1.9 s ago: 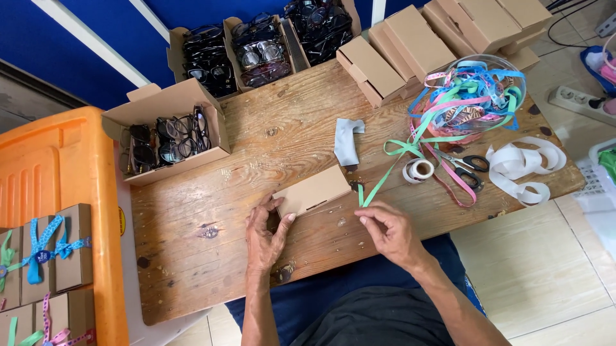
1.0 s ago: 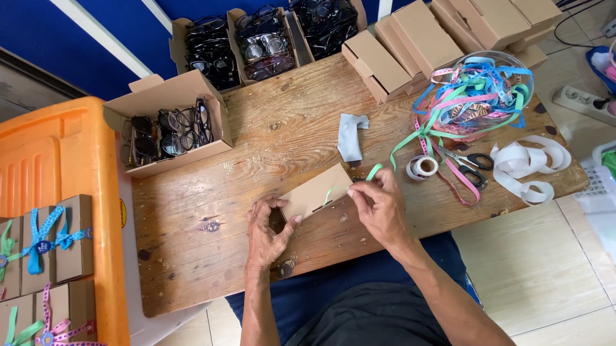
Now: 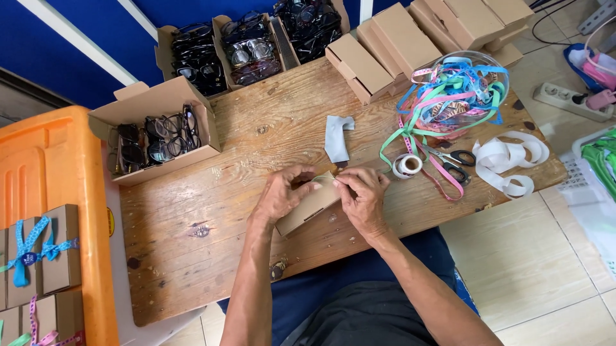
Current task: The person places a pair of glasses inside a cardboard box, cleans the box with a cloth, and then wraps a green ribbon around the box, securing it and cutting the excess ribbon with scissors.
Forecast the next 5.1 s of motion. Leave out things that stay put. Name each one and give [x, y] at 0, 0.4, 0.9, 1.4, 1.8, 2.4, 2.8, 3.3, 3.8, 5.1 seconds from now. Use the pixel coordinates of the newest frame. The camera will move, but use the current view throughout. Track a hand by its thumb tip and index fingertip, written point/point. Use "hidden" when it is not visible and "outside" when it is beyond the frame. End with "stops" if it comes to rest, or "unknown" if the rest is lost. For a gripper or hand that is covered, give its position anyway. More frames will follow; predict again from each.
small closed cardboard box: [310, 204] [312, 202] [309, 199] [308, 197] [303, 190] [295, 192] [295, 195] [296, 196] [298, 194] [299, 191]
green ribbon: [322, 179] [323, 174] [327, 170] [304, 164] [376, 179] [373, 173] [371, 174] [369, 177] [367, 178] [348, 171]
left hand: [319, 184]/[318, 170] [307, 171]/[309, 170] [296, 165]/[299, 164] [287, 164]/[289, 163] [276, 166]/[277, 165] [266, 176]/[265, 176] [265, 181]/[250, 179] [265, 186]/[243, 180] [282, 192]/[256, 173] [286, 192]/[286, 185]
right hand: [334, 180]/[336, 181] [344, 183]/[341, 182] [344, 175]/[341, 178] [339, 172]/[335, 176] [319, 200]/[317, 203] [303, 187]/[319, 173] [302, 186]/[312, 166] [302, 188]/[304, 170] [303, 189]/[306, 172] [289, 207]/[291, 212]

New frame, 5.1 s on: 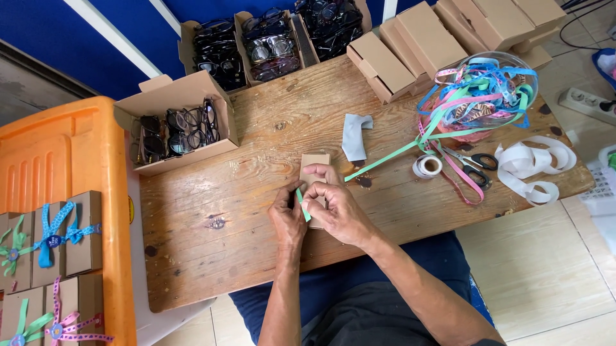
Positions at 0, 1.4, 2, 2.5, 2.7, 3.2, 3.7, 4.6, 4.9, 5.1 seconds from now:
green ribbon: [366, 169] [373, 167] [351, 177] [349, 180] [349, 182] [347, 175] [346, 181] [333, 184] [337, 188] [336, 188]
right hand: [306, 203]/[308, 208] [322, 204]/[319, 195] [352, 193]/[352, 199] [373, 188]/[372, 193] [376, 188]/[374, 190] [390, 163]/[387, 165] [407, 170]/[397, 171] [351, 184]/[344, 186] [350, 199]/[351, 204] [349, 199]/[349, 202]

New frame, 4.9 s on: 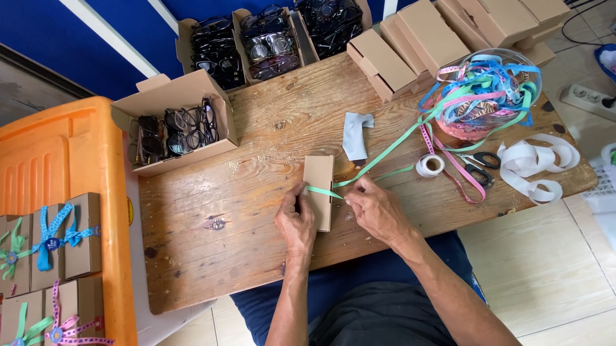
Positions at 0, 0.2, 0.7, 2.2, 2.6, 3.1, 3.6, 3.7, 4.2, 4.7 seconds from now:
small closed cardboard box: [319, 193] [319, 194] [318, 194] [319, 194] [319, 195] [318, 195] [318, 196] [318, 195] [305, 194] [288, 190]
green ribbon: [337, 188] [336, 189] [337, 191] [338, 189] [340, 189] [342, 188] [347, 180] [348, 179] [352, 175] [338, 175]
left hand: [302, 192]/[305, 184] [307, 189]/[305, 183] [309, 189]/[303, 183] [306, 190]/[304, 183] [306, 190]/[304, 183] [305, 191]/[303, 185] [306, 191]/[303, 184] [306, 191]/[303, 184] [293, 189]/[291, 183] [277, 185]/[275, 180]
right hand: [350, 200]/[351, 205] [349, 200]/[349, 203] [367, 182]/[356, 178] [352, 199]/[354, 205] [359, 201]/[361, 210] [369, 192]/[370, 196] [389, 167]/[391, 153] [389, 171]/[390, 145] [414, 149]/[408, 142] [457, 175]/[459, 171]

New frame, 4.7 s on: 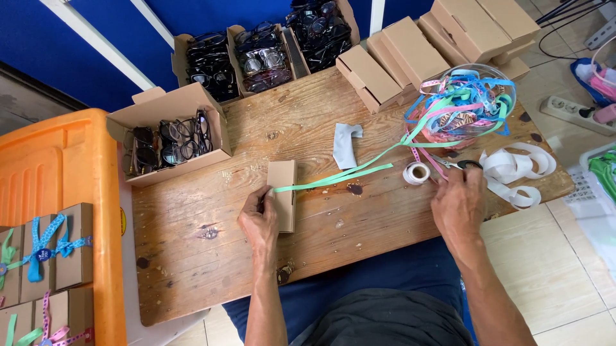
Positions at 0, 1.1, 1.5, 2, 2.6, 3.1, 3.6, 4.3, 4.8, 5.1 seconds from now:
green ribbon: [329, 181] [314, 182] stops
black-handled scissors: [458, 166] [457, 171] [454, 173] [457, 171] [415, 190] [403, 179] [395, 179] [391, 179] [392, 183] [390, 185]
left hand: [270, 191]/[269, 186] [380, 171]/[375, 153] [377, 160]/[371, 165] [380, 161]/[374, 165] [379, 162]/[372, 165] [373, 156]/[378, 157] [376, 157]/[378, 159] [377, 162]/[379, 164] [374, 161]/[375, 164] [373, 164]/[371, 168]
right hand: [443, 179]/[445, 176] [459, 185]/[471, 180] [454, 188]/[470, 186] [458, 188]/[470, 184] [405, 186]/[408, 201] [395, 180]/[403, 199] [388, 181]/[395, 197] [384, 184]/[391, 201] [387, 190]/[395, 205] [386, 192]/[393, 206]

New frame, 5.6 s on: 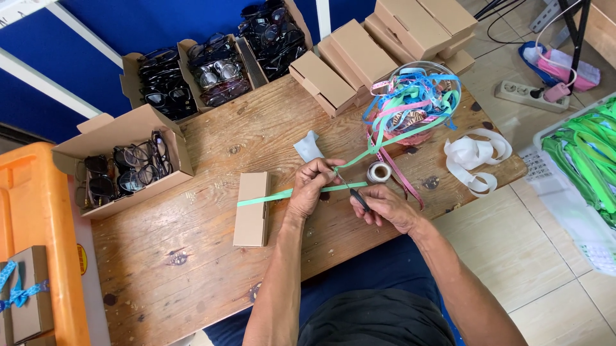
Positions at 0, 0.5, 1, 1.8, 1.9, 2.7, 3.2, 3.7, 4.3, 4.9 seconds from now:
small closed cardboard box: [251, 209] [251, 209] [251, 209] [251, 209] [251, 209] [251, 209] [251, 209] [251, 209] [257, 205] [264, 209]
black-handled scissors: [352, 192] [353, 192] [356, 191] [355, 190] [355, 189] [415, 178] [430, 179] stops
left hand: [335, 173]/[334, 178] [334, 174]/[333, 178] [336, 173]/[335, 175] [344, 174]/[343, 174] [345, 176]/[344, 176] [347, 179]/[347, 171] [330, 171]/[331, 161] [333, 175]/[336, 167] [260, 194]/[256, 183] [265, 218]/[241, 199]
right hand: [353, 202]/[361, 213] [353, 202]/[362, 214] [354, 199]/[362, 213] [355, 199]/[361, 212] [354, 200]/[360, 211] [409, 191]/[425, 184] [392, 189]/[388, 185] [365, 189]/[368, 174] [353, 195]/[356, 185] [340, 287]/[334, 281]

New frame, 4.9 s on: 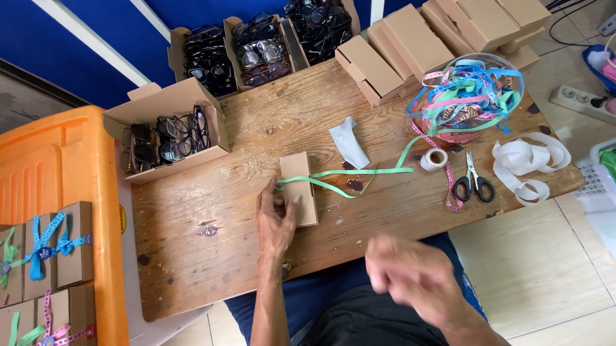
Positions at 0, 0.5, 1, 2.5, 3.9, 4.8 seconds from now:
small closed cardboard box: [298, 189] [302, 188] [301, 189] [302, 187] [313, 194] [308, 192]
green ribbon: [321, 180] [322, 179] [322, 180] [296, 144] [297, 163] [292, 160]
left hand: [296, 200]/[274, 178] [282, 192]/[271, 174] [279, 186]/[277, 172] [273, 185]/[279, 179] [270, 186]/[275, 184] [273, 190]/[269, 186]

